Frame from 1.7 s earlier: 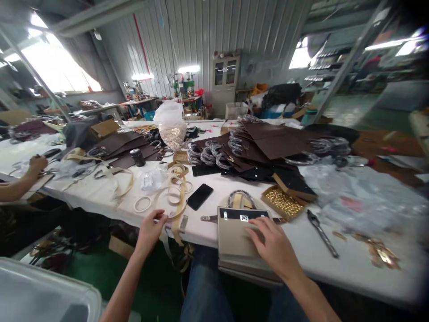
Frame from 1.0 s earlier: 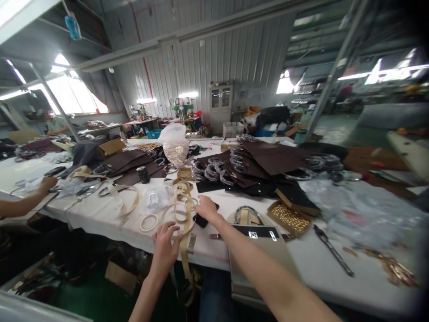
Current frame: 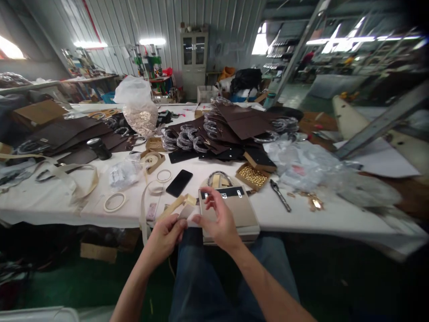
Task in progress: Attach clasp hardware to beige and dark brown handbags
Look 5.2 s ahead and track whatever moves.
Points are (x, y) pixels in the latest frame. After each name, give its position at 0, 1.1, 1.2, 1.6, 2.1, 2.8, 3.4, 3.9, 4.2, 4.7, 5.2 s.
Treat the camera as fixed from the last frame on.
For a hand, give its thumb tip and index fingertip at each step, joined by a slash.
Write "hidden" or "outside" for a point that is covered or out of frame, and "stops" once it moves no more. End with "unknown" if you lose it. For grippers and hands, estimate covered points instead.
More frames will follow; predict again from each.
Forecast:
long cream tape strip: (151, 210) (167, 221) (165, 220) (157, 213) (155, 207) (158, 210) (148, 226) (155, 234) (158, 232) (156, 236) (158, 236)
left hand: (186, 219)/(182, 234) (222, 218)/(213, 229) (222, 214)/(213, 224) (219, 191)/(213, 199) (216, 193)/(212, 198) (219, 193)/(211, 202) (202, 202)/(196, 214) (209, 212)/(203, 227) (215, 214)/(213, 216) (209, 206)/(209, 224) (208, 204)/(212, 219)
right hand: (194, 217)/(202, 195) (229, 206)/(229, 209) (231, 205)/(230, 207) (231, 192)/(232, 183) (229, 193)/(231, 189) (224, 195)/(224, 199) (213, 198)/(211, 196) (213, 202)/(212, 205) (210, 205)/(211, 209) (210, 198)/(210, 201) (207, 193)/(207, 197)

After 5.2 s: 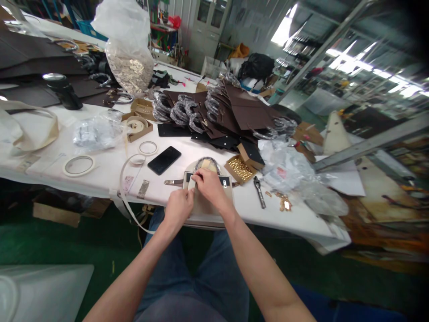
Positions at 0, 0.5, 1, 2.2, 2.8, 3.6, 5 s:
beige-lined handbag panel with handles: (203, 203) (203, 203) (203, 203) (203, 203) (203, 203) (203, 203) (212, 202)
long cream tape strip: (131, 212) (130, 213) (132, 214) (166, 206) (176, 195) (173, 192) (146, 189)
left hand: (194, 188)/(194, 204) (194, 188)/(192, 204) (194, 192)/(194, 204) (233, 210)/(228, 216) (235, 191)/(230, 204) (237, 190)/(234, 202) (204, 204)/(192, 216)
right hand: (195, 176)/(195, 180) (195, 177)/(196, 175) (193, 183)/(193, 183) (232, 206)/(229, 197) (238, 184)/(234, 182) (232, 179)/(233, 172) (233, 183)/(230, 176)

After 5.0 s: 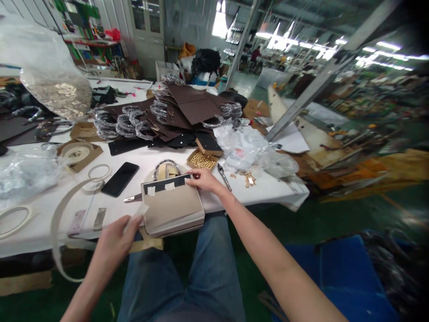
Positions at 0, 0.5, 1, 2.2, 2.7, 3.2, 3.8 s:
beige-lined handbag panel with handles: (172, 206) (169, 207) (166, 207) (178, 217) (219, 205) (198, 202) (177, 199)
long cream tape strip: (56, 228) (25, 196) (9, 205) stops
left hand: (152, 213)/(146, 230) (78, 209)/(65, 217) (85, 201)/(67, 187) (151, 195)/(161, 186) (158, 195)/(159, 177) (162, 193)/(162, 173) (163, 237)/(160, 234)
right hand: (188, 179)/(185, 173) (186, 188)/(186, 190) (186, 188)/(186, 181) (203, 203)/(209, 202) (252, 202)/(251, 193) unknown

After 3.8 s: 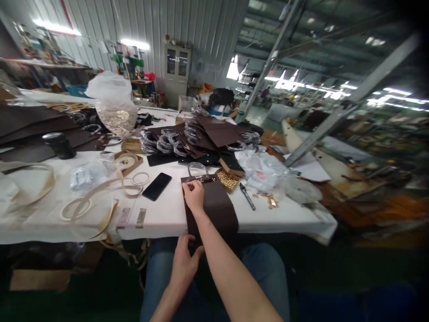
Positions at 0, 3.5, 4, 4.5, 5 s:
dark brown handbag panel with handles: (221, 133) (229, 126) (246, 157) (206, 219) (208, 220)
right hand: (184, 183)/(185, 186) (239, 142)/(239, 141) (248, 197)/(250, 182) (217, 291)/(207, 274) (221, 217)/(218, 214)

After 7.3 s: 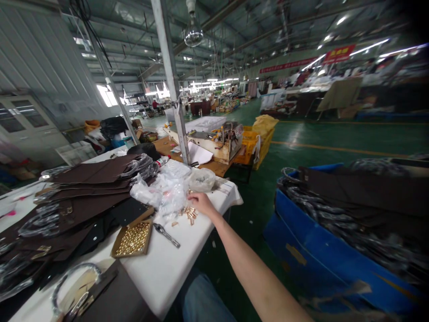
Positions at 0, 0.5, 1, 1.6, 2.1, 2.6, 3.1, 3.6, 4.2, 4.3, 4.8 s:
dark brown handbag panel with handles: (117, 300) outside outside stops
small gold clasp piece: (188, 197) (192, 197) (164, 236) outside outside outside outside outside outside outside outside

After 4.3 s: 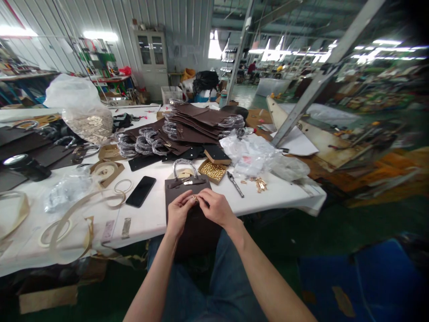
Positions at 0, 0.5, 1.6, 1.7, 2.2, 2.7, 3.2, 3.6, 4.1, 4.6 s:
dark brown handbag panel with handles: (194, 224) (194, 224) (194, 224) (194, 224) (194, 224) (194, 224) (194, 224) (194, 224) (191, 219) (192, 215)
left hand: (195, 200)/(192, 192) (197, 202)/(199, 200) (194, 201)/(195, 197) (194, 202)/(196, 199) (195, 202)/(198, 202) (195, 204)/(197, 202) (194, 204)/(196, 203) (192, 203)/(194, 200) (182, 188)/(180, 177) (178, 178)/(173, 183)
right hand: (200, 199)/(196, 199) (202, 201)/(198, 202) (197, 201)/(196, 202) (197, 201)/(196, 202) (200, 202)/(197, 204) (197, 205)/(198, 204) (195, 205)/(196, 204) (195, 203)/(196, 202) (194, 199)/(192, 195) (196, 177)/(198, 173)

